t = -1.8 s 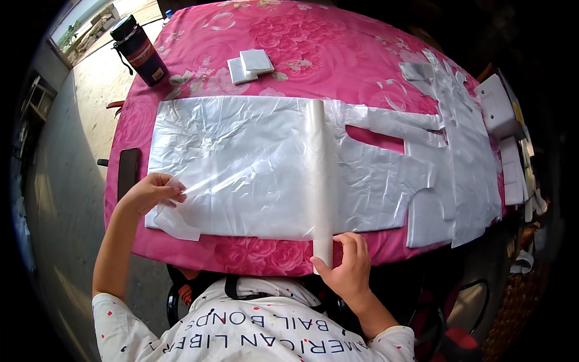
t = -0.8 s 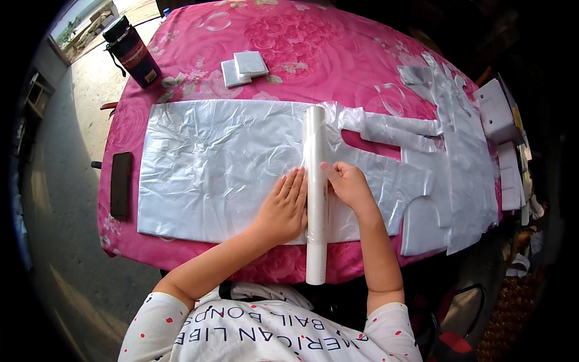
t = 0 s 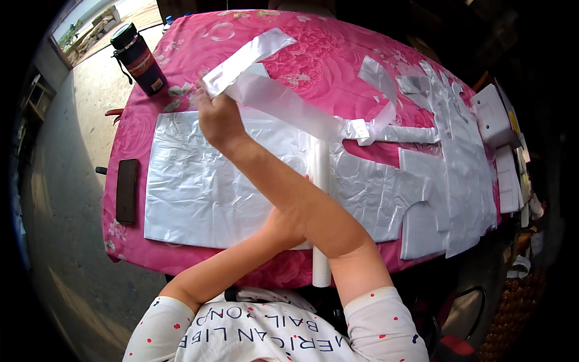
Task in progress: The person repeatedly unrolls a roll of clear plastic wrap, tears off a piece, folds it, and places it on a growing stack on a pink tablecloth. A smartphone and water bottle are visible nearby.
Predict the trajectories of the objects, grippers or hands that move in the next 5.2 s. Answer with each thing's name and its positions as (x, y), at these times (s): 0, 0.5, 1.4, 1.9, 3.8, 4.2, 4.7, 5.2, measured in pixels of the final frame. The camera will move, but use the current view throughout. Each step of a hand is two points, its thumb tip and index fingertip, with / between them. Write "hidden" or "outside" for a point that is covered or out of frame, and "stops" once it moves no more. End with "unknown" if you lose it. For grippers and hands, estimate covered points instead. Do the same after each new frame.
white plastic pipe: (320, 176) (320, 176) (320, 176) (321, 193) (194, 185) (227, 198) (230, 247) (229, 246)
clear plastic bag: (280, 118) (268, 169) (302, 160) (299, 172) (208, 162) (238, 179) (243, 223) (235, 227)
left hand: (310, 215)/(311, 187) (282, 196)/(296, 180) (238, 180)/(236, 155) (300, 125)/(310, 131) (220, 269)/(224, 248) (216, 248)/(236, 246) (206, 280)/(230, 289) (201, 285)/(229, 289)
right hand: (196, 93)/(203, 79) (307, 154)/(287, 132) (410, 124)/(410, 121) (374, 174)/(389, 150) (184, 183)/(196, 162) (214, 207)/(220, 191) (289, 141)/(288, 142) (267, 168)/(269, 173)

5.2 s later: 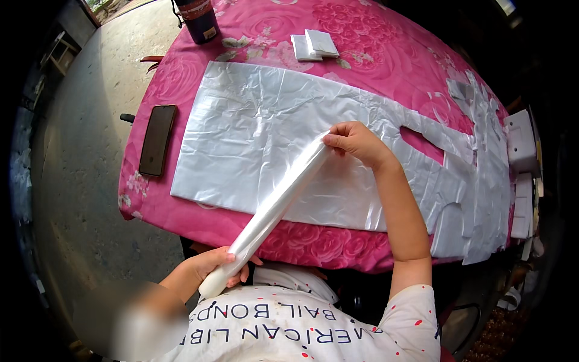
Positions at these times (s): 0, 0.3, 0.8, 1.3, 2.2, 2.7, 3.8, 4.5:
white plastic pipe: (269, 215) (263, 233) (293, 218) (311, 178) (345, 173) (334, 104) (331, 108) (331, 108)
clear plastic bag: (282, 195) (333, 155) (331, 149) (324, 148) (321, 149) (315, 174) (313, 184) (320, 149)
left hand: (233, 256)/(258, 264) (230, 278)/(243, 272) (249, 227)/(255, 202) (307, 252)/(325, 212) (306, 249)/(325, 207) (303, 262)/(325, 228) (288, 213)/(310, 181) (314, 199)/(316, 162)
right hand: (326, 137)/(326, 143) (379, 105)/(377, 111) (360, 93)/(360, 97) (345, 84)/(344, 85) (365, 186)/(366, 161) (345, 117)/(344, 94) (325, 198)/(317, 183) (329, 165)/(331, 168)

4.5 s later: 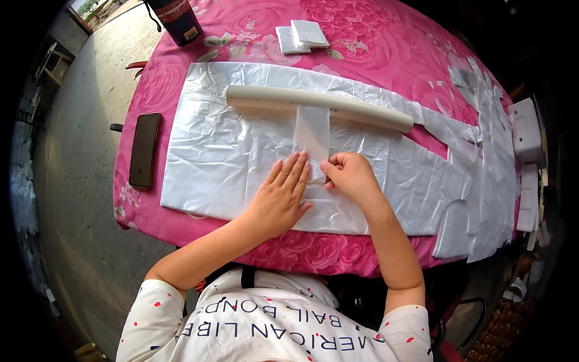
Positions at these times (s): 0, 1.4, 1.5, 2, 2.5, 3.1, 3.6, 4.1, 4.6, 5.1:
white plastic pipe: (322, 104) (322, 104) (322, 104) (322, 104) (322, 104) (322, 104) (322, 104) (322, 104) (322, 104) (331, 134)
clear plastic bag: (312, 149) (306, 167) (304, 165) (304, 157) (308, 163) (304, 165) (226, 252) (236, 238) (326, 40) (330, 41)
left hand: (308, 202)/(308, 164) (294, 180)/(286, 152) (293, 175)/(279, 142) (321, 196)/(317, 150) (333, 207)/(311, 144) (285, 202)/(269, 159) (213, 255)/(229, 257) (230, 259)/(225, 233) (242, 249)/(234, 213) (302, 210)/(314, 164)
right hand: (322, 166)/(326, 168) (322, 173)/(323, 179) (319, 168)/(322, 178) (323, 165)/(324, 177) (321, 171)/(326, 179) (308, 169)/(309, 141) (223, 261)/(216, 225) (254, 226)/(234, 216) (334, 52)/(346, 43) (378, 192)/(381, 162)

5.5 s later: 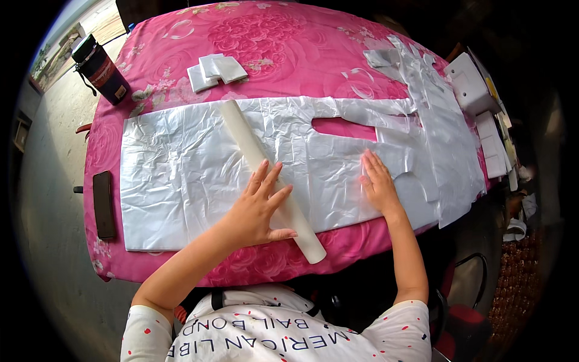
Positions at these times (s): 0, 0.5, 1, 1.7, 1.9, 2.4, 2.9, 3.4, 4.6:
white plastic pipe: (270, 179) (284, 183) (279, 187) (306, 187) (306, 188) (302, 187) stops
clear plastic bag: (262, 172) (295, 166) (244, 184) (246, 177) (251, 180) (262, 165) (281, 148) (233, 155) (247, 164)
left hand: (294, 234)/(289, 187) (303, 240)/(307, 198) (197, 196)/(200, 199) (195, 182)/(200, 160) (285, 198)/(288, 168) (293, 201)/(288, 170) (291, 202)/(288, 171) (296, 197)/(291, 169) (180, 159)/(174, 142)
right hand: (364, 178)/(364, 158) (409, 173)/(413, 173) (287, 252)/(302, 229) (306, 257)/(320, 256) (306, 260)/(320, 258) (305, 132)/(304, 124) (442, 76)/(434, 61) (134, 172)/(134, 153) (335, 140)/(332, 124)

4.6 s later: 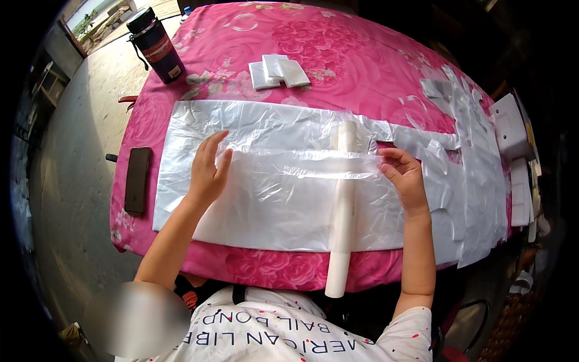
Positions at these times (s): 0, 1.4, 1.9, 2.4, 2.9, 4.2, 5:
white plastic pipe: (344, 206) (230, 191) (168, 182) (208, 168) (249, 196) (235, 256) (265, 197)
clear plastic bag: (299, 172) (220, 187) (173, 166) (224, 139) (262, 173) (291, 190) (289, 165)
left hand: (230, 152)/(226, 134) (184, 211)/(182, 185) (187, 257)/(156, 229) (214, 264)/(226, 238) (233, 252)/(246, 245) (208, 297)/(220, 293) (259, 228)/(270, 211)
right hand: (387, 166)/(386, 150) (241, 237)/(222, 207) (154, 175)/(153, 145) (193, 143)/(204, 126) (232, 190)/(243, 170) (323, 140)/(326, 145) (308, 115)/(310, 117)

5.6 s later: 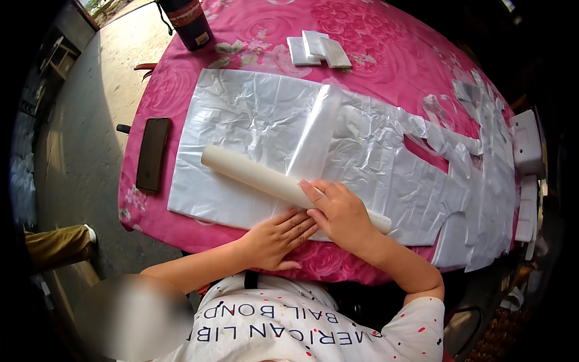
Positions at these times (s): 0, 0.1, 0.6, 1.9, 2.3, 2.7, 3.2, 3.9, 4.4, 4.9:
white plastic pipe: (295, 191) (317, 179) (324, 199) (321, 116) (321, 116) (321, 116) (321, 116) (326, 113) (319, 176) (323, 117)
clear plastic bag: (308, 158) (308, 156) (302, 174) (307, 188) (307, 188) (307, 188) (307, 188) (304, 181) (304, 185) (303, 190)
left hand: (302, 267)/(316, 224) (303, 268)/(316, 224) (311, 272)/(320, 231) (161, 207)/(150, 186) (159, 207)/(147, 186) (154, 207)/(142, 184) (140, 186)/(132, 162) (301, 258)/(315, 212) (298, 270)/(317, 231) (180, 153)/(144, 132)
right hand: (311, 214)/(304, 185) (337, 198)/(330, 171) (352, 204)/(338, 183) (327, 194)/(328, 175) (327, 194)/(329, 176) (328, 194)/(328, 178) (327, 195)/(327, 181) (337, 125)/(336, 99) (333, 186)/(326, 161) (335, 132)/(331, 106)

